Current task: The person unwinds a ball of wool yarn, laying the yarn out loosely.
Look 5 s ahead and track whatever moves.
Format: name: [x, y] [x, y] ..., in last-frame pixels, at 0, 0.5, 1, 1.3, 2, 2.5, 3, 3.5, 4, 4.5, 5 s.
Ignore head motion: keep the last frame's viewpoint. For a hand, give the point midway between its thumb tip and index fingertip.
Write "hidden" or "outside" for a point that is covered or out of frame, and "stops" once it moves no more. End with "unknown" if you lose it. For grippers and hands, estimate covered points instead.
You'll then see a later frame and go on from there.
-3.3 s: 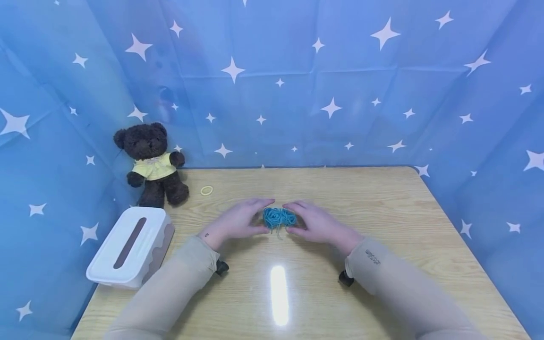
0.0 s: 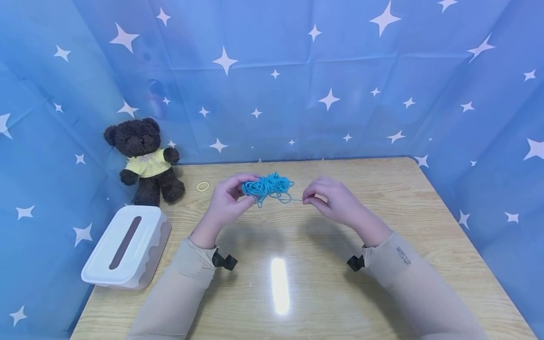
turquoise ball of yarn: [268, 186] [273, 198] [258, 181] [260, 189] [270, 196] [265, 189] [273, 193] [271, 193] stops
left hand: [263, 190] [269, 199] [254, 186] [257, 190] [266, 197] [271, 192] [282, 195] [278, 195] [275, 197] stops
right hand: [311, 201] [347, 172] [353, 179] [372, 176] [375, 188] [369, 205] [302, 205] [306, 200] [338, 176] [358, 175] [360, 178]

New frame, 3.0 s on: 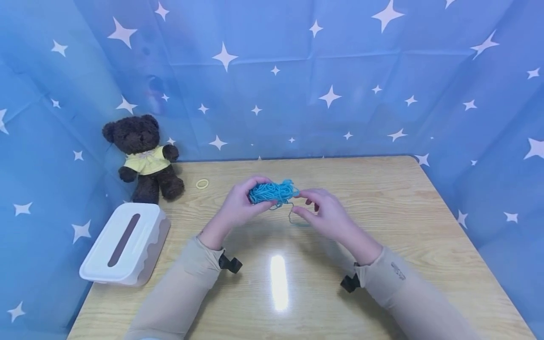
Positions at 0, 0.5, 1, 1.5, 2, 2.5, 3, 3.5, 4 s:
right hand: [301, 203] [306, 199] [338, 175] [359, 173] [361, 176] [357, 186] [351, 206] [305, 202] [302, 201]

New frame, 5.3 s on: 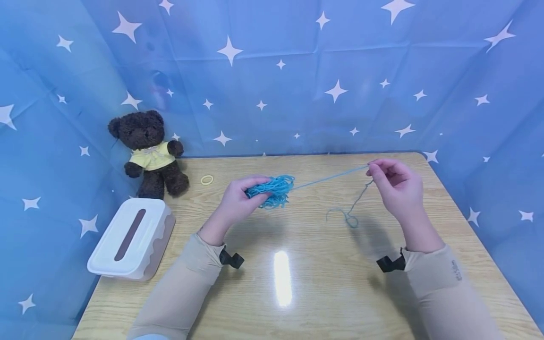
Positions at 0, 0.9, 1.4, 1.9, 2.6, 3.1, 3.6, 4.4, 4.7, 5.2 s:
right hand: [377, 168] [399, 185] [396, 199] [320, 198] [309, 202] [343, 193] [368, 185] [391, 205] [385, 212] [332, 200]

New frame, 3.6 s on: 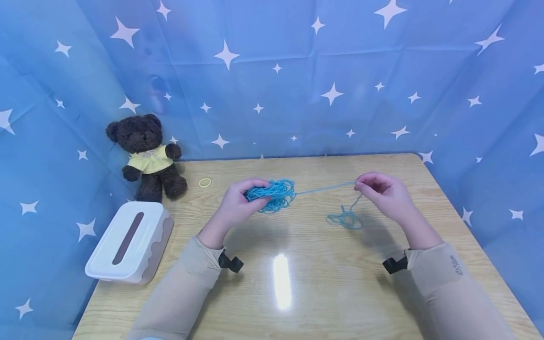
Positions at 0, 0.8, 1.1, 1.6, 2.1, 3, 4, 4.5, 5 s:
right hand: [364, 186] [387, 205] [382, 213] [329, 201] [297, 206] [351, 196] [379, 216] [379, 218] [371, 206]

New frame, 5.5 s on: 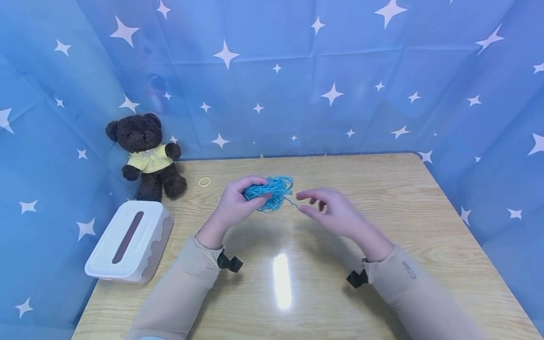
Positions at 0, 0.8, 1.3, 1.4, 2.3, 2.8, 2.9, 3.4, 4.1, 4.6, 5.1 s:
right hand: [306, 203] [320, 197] [345, 199] [348, 199] [386, 197] [388, 206] [385, 209] [347, 204] [308, 220] [342, 204] [369, 201]

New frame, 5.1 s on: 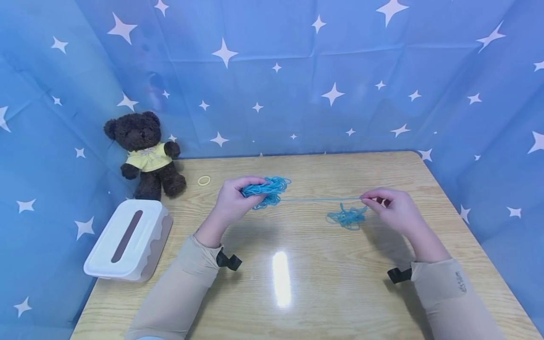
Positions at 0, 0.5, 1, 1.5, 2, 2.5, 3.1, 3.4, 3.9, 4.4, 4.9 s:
right hand: [369, 200] [382, 203] [386, 215] [344, 203] [292, 207] [300, 205] [335, 197] [350, 197] [368, 200] [376, 204] [377, 212]

